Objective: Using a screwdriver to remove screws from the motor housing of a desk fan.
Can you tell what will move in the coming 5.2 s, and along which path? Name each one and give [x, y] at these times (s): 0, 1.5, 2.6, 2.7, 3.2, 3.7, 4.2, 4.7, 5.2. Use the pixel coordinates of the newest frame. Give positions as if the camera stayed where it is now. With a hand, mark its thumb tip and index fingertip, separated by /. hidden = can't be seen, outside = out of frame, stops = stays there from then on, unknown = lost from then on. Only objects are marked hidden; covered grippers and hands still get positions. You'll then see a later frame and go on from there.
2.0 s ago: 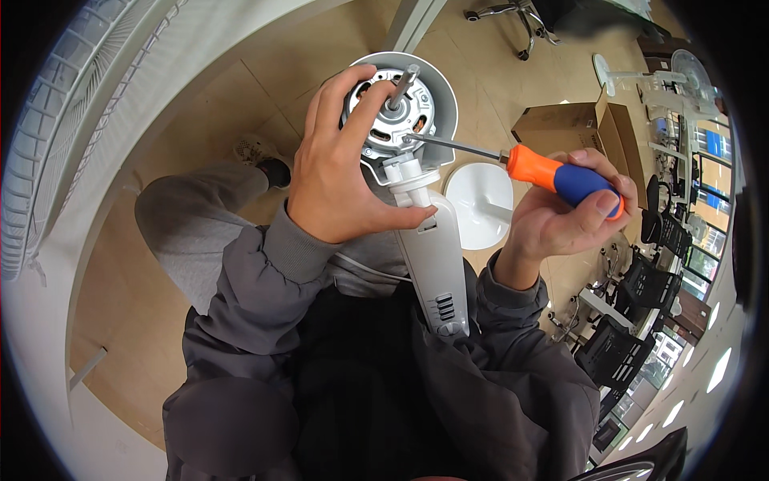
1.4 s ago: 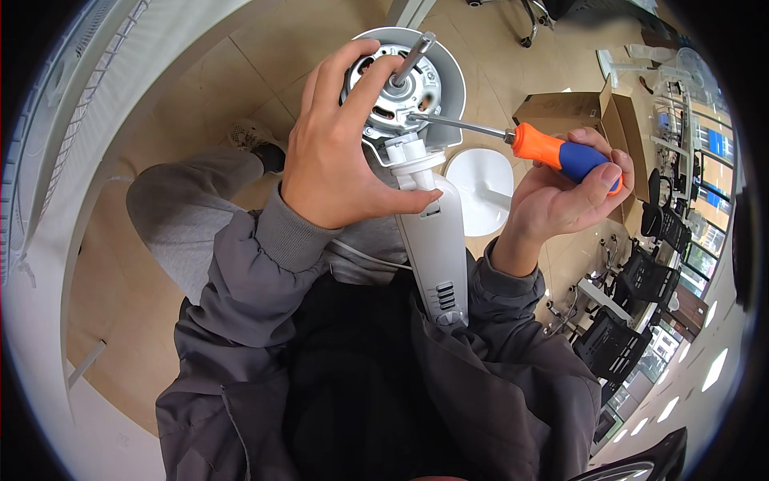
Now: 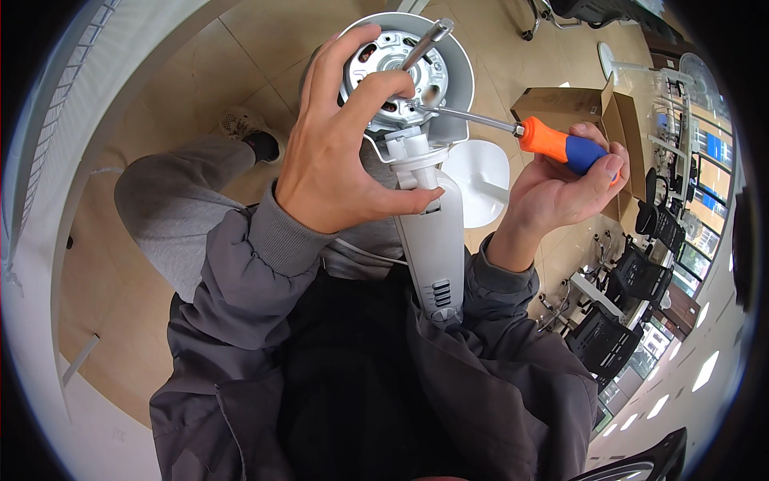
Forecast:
orange and blue screwdriver: [543, 139] [541, 138] [540, 130] [540, 134] [543, 131] [542, 133] [543, 134] [544, 136] [565, 133]
left hand: [423, 185]/[413, 100] [424, 186]/[420, 103] [423, 186]/[417, 95] [425, 186]/[419, 92] [424, 187]/[416, 93] [425, 188]/[414, 101] [417, 139]/[406, 86] [411, 122]/[407, 99] [412, 119]/[408, 100]
right hand: [617, 161]/[615, 144] [621, 161]/[616, 140] [619, 147]/[610, 134] [620, 150]/[611, 137] [622, 151]/[613, 137] [623, 152]/[614, 138] [622, 153]/[615, 139] [624, 154]/[619, 142] [649, 158]/[643, 144]

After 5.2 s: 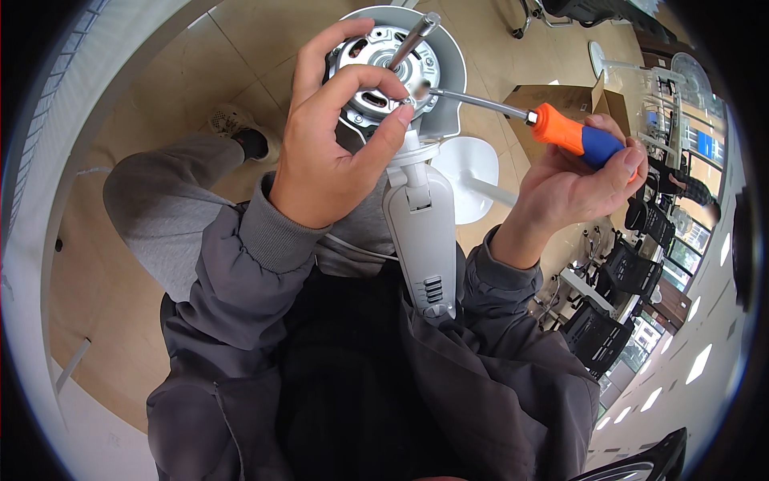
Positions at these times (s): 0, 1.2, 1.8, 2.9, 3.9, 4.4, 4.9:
orange and blue screwdriver: [556, 129] [559, 113] [530, 86] [515, 71] [517, 92] [529, 91] [555, 84]
fan motor with white housing and neck: [398, 99] [400, 98] [398, 101] [407, 99] [408, 99] [412, 96] [414, 95]
small silver screw: [407, 102] [406, 101] [393, 108] [392, 111] [376, 120] [394, 117] [425, 100]
left hand: [403, 114]/[400, 95] [401, 114]/[403, 97] [408, 121]/[399, 101] [414, 114]/[413, 95] [422, 114]/[415, 86] [422, 113]/[415, 89] [430, 113]/[419, 88]
right hand: [640, 153]/[634, 139] [660, 138]/[678, 123] unknown

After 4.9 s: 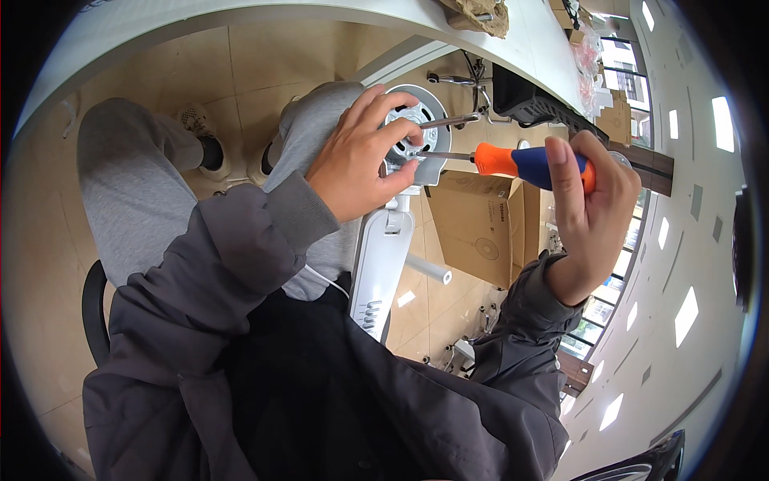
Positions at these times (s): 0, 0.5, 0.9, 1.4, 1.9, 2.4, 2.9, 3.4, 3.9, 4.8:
right hand: [546, 163]/[559, 147] [553, 153]/[559, 159] [563, 211]/[588, 128] [563, 172]/[571, 127] [535, 165]/[553, 138] [557, 136]/[571, 129] [554, 138]/[555, 129] [553, 175]/[570, 118] [536, 170]/[549, 130] [539, 157]/[550, 124]

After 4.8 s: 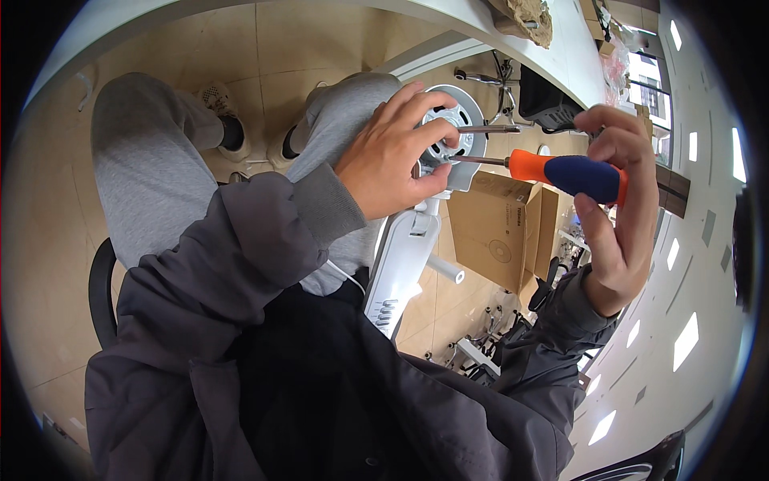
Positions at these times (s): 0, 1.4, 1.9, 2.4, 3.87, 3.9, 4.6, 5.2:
orange and blue screwdriver: [536, 167] [535, 171] [527, 166] [529, 177] [524, 162] [524, 162] [642, 91] [600, 61]
fan motor with white housing and neck: [442, 150] [442, 150] [439, 149] [441, 150] [436, 148] [438, 147] [419, 149] [380, 126]
left hand: [441, 167]/[446, 147] [441, 167]/[447, 146] [439, 166]/[444, 145] [442, 168]/[443, 148] [440, 161]/[458, 103] [440, 161]/[458, 103] [414, 166]/[436, 102] [380, 159]/[387, 82]
right hand: [578, 177]/[591, 145] [579, 192]/[598, 158] [580, 188]/[590, 155] [580, 216]/[588, 172] [545, 139]/[566, 149] [544, 136]/[565, 148] [671, 124]/[665, 118] [622, 112]/[614, 99]

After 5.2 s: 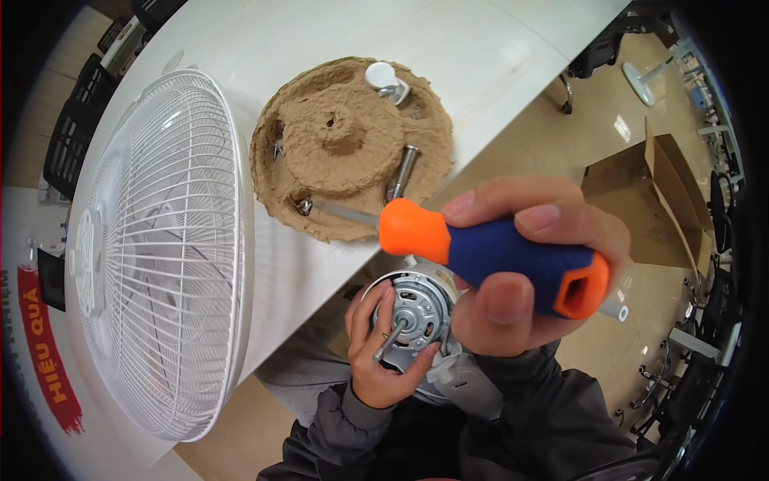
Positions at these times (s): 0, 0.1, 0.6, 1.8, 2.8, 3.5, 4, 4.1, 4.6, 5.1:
orange and blue screwdriver: [439, 240] [434, 232] [436, 227] [538, 200] [542, 174] [553, 188] [562, 275] [556, 297] [496, 314] [488, 306]
small silver screw: [305, 207] [305, 207] [305, 207] [371, 172] [352, 137] [394, 174] [409, 287] [418, 314] [394, 333] [388, 327]
small silver screw: hidden hidden hidden [382, 148] [361, 158] [361, 158] [361, 158] hidden hidden hidden
right hand: [501, 353]/[553, 216] [514, 343]/[557, 202] [515, 314]/[543, 182] [640, 237]/[636, 171] [610, 293]/[631, 268] [643, 241]/[633, 178] [643, 307]/[629, 257] [632, 323]/[621, 276] [567, 320]/[553, 293] [553, 304]/[538, 280]

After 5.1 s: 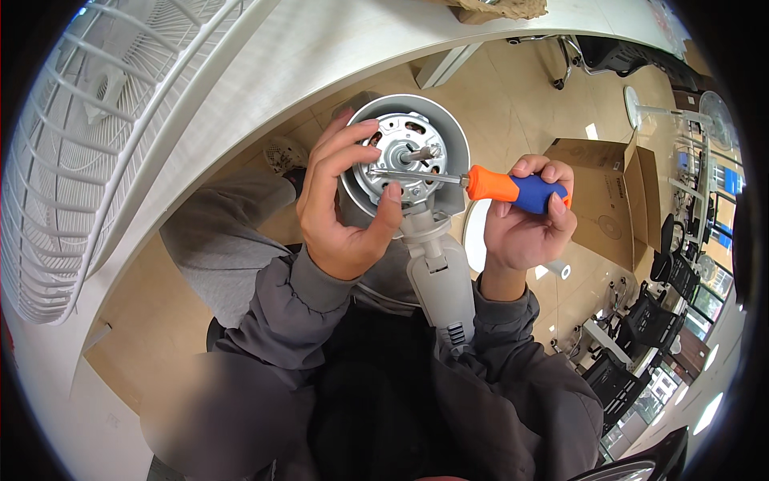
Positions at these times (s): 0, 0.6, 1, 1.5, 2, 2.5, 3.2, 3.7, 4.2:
orange and blue screwdriver: [487, 184] [487, 179] [489, 180] [539, 202] [434, 215] [441, 177] [382, 194] [383, 198] [416, 207]
small silver screw: [373, 172] [374, 168] [371, 167] [366, 159] [342, 185] [353, 178] [350, 186] [350, 193] [350, 184]
left hand: [392, 184]/[375, 150] [378, 176]/[369, 161] [369, 170]/[368, 160] [365, 165]/[364, 152] [379, 166]/[373, 150] [389, 164]/[379, 146] [387, 165]/[377, 152] stops
right hand: [560, 199]/[546, 172] [561, 190]/[544, 165] [563, 193]/[549, 166] [638, 229]/[641, 177] [559, 339]/[678, 150] [548, 247]/[649, 68] [406, 139]/[477, 4] [417, 151]/[481, 54] [481, 231]/[595, 91]

